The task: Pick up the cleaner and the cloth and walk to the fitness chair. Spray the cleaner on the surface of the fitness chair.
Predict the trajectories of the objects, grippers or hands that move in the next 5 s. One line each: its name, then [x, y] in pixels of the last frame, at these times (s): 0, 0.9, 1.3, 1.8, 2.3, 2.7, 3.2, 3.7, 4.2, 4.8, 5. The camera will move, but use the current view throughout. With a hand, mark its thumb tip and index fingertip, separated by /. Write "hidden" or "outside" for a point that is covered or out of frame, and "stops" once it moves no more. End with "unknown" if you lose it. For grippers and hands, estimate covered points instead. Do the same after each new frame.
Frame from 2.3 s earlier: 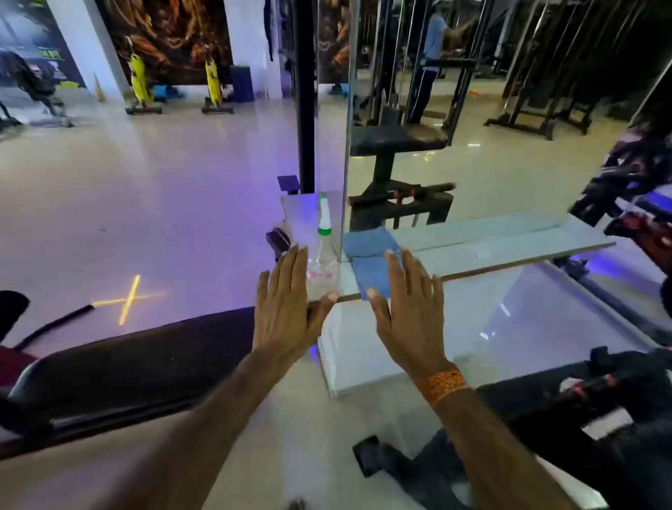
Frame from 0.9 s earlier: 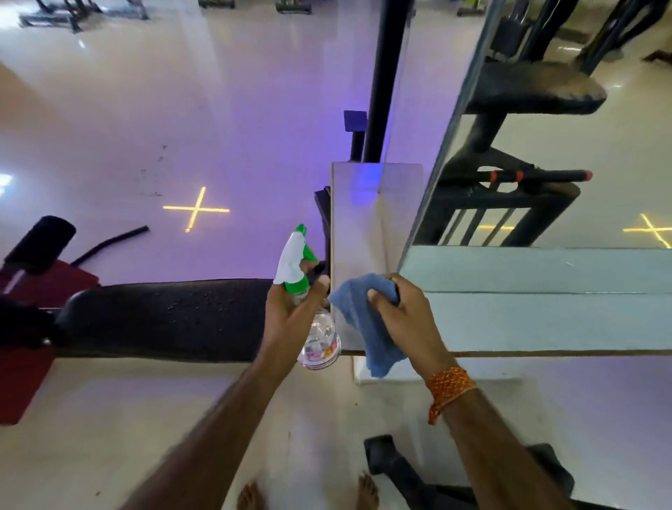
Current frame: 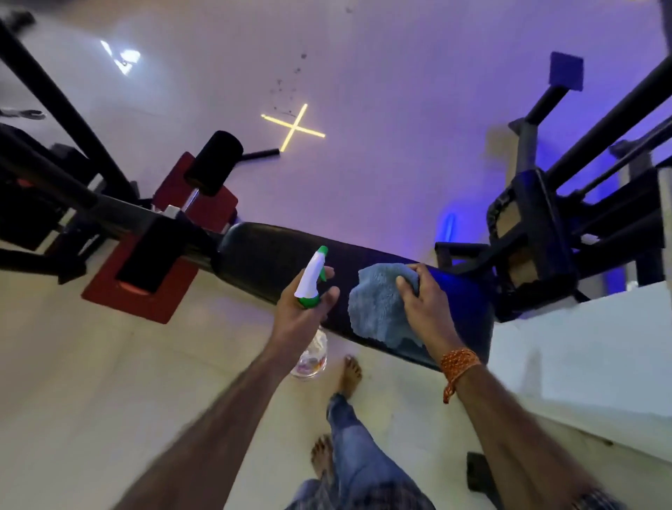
clear spray bottle with green and white nozzle: [309, 307] [326, 284] [282, 283] [228, 271] [217, 271] [226, 283] [274, 273] [253, 298] [270, 317] [292, 295] [286, 313]
blue cleaning cloth: [380, 304] [361, 290] [369, 287] stops
left hand: [336, 293]/[330, 271] [345, 279]/[339, 273] [296, 272]/[292, 266] [239, 259]/[236, 266] [226, 256]/[225, 266] [238, 271]/[236, 276] [288, 262]/[283, 266] [266, 285]/[263, 292] [285, 308]/[281, 314] [308, 289]/[302, 292] [301, 309]/[294, 312]
right hand: [399, 277]/[400, 275] [364, 298]/[372, 272] [305, 275]/[306, 249] [253, 277]/[258, 240] [256, 280]/[259, 241] [257, 279]/[263, 243] [295, 288]/[306, 253] [298, 303]/[301, 267] [309, 311]/[314, 277] [318, 310]/[327, 276] [316, 311]/[326, 276]

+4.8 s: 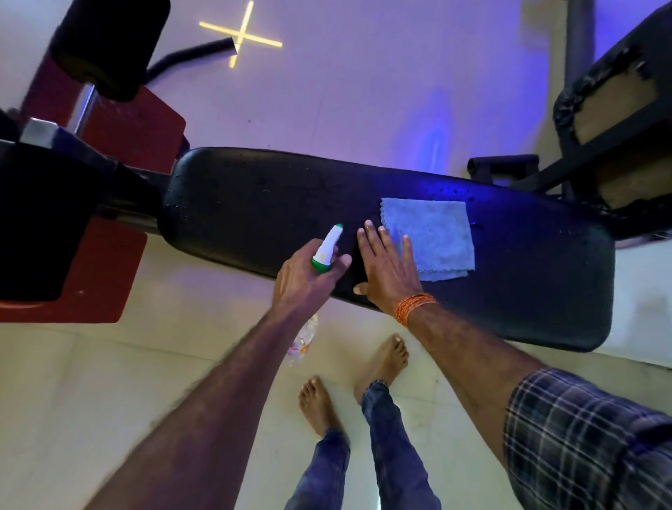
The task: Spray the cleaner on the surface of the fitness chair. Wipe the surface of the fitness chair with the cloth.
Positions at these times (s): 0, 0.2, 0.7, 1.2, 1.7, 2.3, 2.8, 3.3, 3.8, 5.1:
clear spray bottle with green and white nozzle: [320, 268] [314, 301] [332, 241] [371, 212] [442, 205] [437, 219] stops
blue cleaning cloth: [429, 238] [429, 238] [429, 238] [420, 240] [531, 235] [493, 277] [311, 277] [233, 194] [217, 190] [203, 208]
left hand: [350, 255]/[337, 260] [342, 292]/[327, 297] [364, 225]/[347, 233] [403, 194]/[394, 190] [485, 187]/[467, 188] [437, 243]/[397, 238] [283, 278]/[286, 271] [202, 189]/[179, 174] [244, 167]/[227, 145] [224, 190]/[205, 168]
right hand: [357, 283]/[365, 225] [355, 284]/[364, 226] [357, 285]/[366, 222] [442, 227]/[468, 230] [548, 223]/[549, 211] [504, 267]/[499, 253] [338, 257]/[329, 244] [249, 180]/[251, 161] [262, 185]/[264, 158] [247, 190]/[248, 161]

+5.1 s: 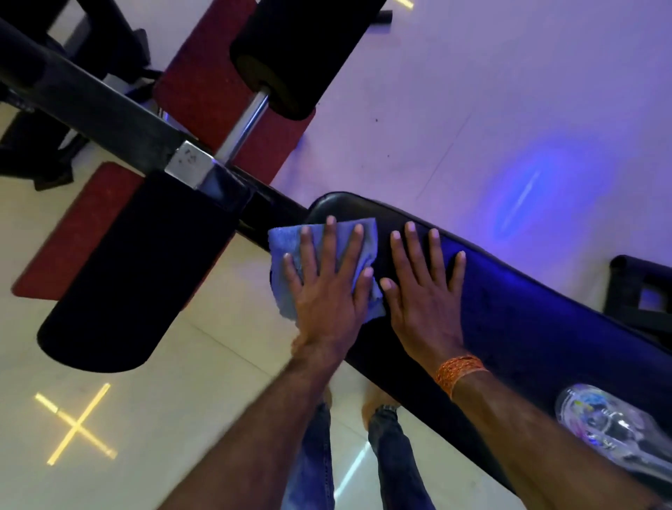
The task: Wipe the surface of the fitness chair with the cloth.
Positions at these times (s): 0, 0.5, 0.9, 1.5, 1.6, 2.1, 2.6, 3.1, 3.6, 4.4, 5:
blue cleaning cloth: [326, 268] [317, 273] [322, 262] [372, 267] [380, 241] [408, 264] [400, 302] [382, 320] [394, 345] [451, 274] [409, 307]
left hand: [362, 263]/[347, 227] [345, 264]/[326, 230] [354, 257]/[342, 217] [412, 277]/[416, 238] [420, 243]/[420, 206] [441, 292]/[460, 256] [430, 329]/[452, 293] [415, 337]/[417, 295] [402, 330]/[410, 291] [422, 288]/[431, 271] [474, 325]/[465, 270]
right hand: [390, 275]/[401, 234] [394, 280]/[399, 235] [399, 283]/[402, 241] [448, 306]/[464, 266] [447, 305]/[462, 265] [458, 319]/[481, 283] [465, 344]/[492, 309] [449, 370]/[465, 327] [445, 347]/[457, 324] [479, 296]/[489, 296] [489, 353]/[494, 321]

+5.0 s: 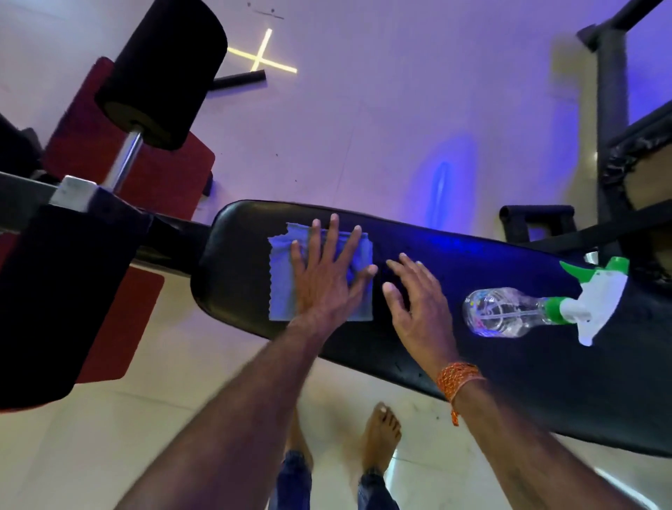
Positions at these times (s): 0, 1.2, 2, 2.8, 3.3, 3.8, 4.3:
blue cleaning cloth: [320, 274] [322, 327] [349, 316] [369, 242] [389, 249] [417, 263] [421, 272]
left hand: [372, 268]/[356, 231] [354, 324]/[349, 288] [381, 306]/[377, 270] [398, 246]/[403, 216] [417, 274]/[436, 249] [442, 280]/[459, 252] [445, 295]/[464, 269]
right hand: [389, 284]/[389, 262] [387, 318]/[390, 279] [408, 327]/[414, 288] [408, 308]/[424, 275] [407, 331]/[431, 304] [418, 340]/[443, 317] [433, 362]/[453, 332]

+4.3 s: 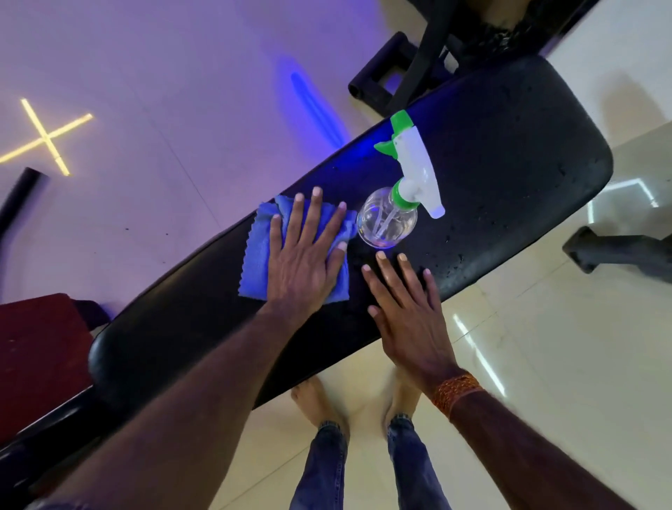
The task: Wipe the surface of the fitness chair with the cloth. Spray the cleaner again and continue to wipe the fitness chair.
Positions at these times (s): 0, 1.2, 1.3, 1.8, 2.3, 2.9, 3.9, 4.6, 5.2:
clear spray bottle with green and white nozzle: [399, 198] [399, 198] [399, 198] [399, 198] [399, 198] [399, 198] [410, 177] [596, 173] [627, 216]
blue cleaning cloth: [296, 250] [355, 308] [371, 311] [327, 297] [297, 289] [283, 249] [268, 292] stops
left hand: [338, 242]/[333, 204] [376, 279]/[343, 261] [402, 290]/[372, 267] [347, 264]/[312, 243] [323, 259]/[298, 231] [316, 233]/[306, 198] [370, 264]/[339, 199] [519, 174]/[486, 107] [519, 177]/[485, 110]
right hand: [377, 303]/[372, 264] [435, 286]/[415, 257] [437, 287]/[416, 257] [432, 286]/[409, 257] [393, 317]/[372, 287] [357, 301]/[348, 265] [370, 164]/[394, 122] [565, 106]/[560, 122] [589, 154]/[581, 160]

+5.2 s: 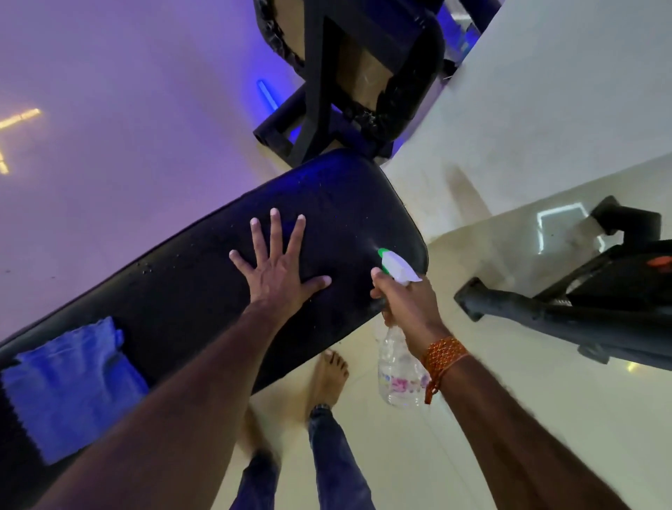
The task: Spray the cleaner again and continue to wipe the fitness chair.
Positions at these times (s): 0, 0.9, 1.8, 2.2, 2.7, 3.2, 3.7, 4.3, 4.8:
clear spray bottle with green and white nozzle: [399, 331] [300, 387] [261, 388] [190, 364] [86, 333] outside outside [6, 427] [6, 427]
blue cleaning cloth: [71, 386] [71, 386] [71, 386] [71, 386] [98, 372] outside [22, 490] [79, 481] [186, 397]
left hand: [330, 278]/[298, 215] [229, 368]/[194, 297] [183, 384]/[150, 315] [139, 363]/[102, 327] [82, 383]/[15, 420] outside outside [35, 496]/[41, 488] [144, 427]/[147, 415]
right hand: [375, 269]/[378, 268] [260, 333]/[275, 347] [215, 358]/[229, 362] [135, 326]/[142, 332] [17, 324]/[56, 299] outside outside [58, 440]/[90, 388] [172, 375]/[181, 370]

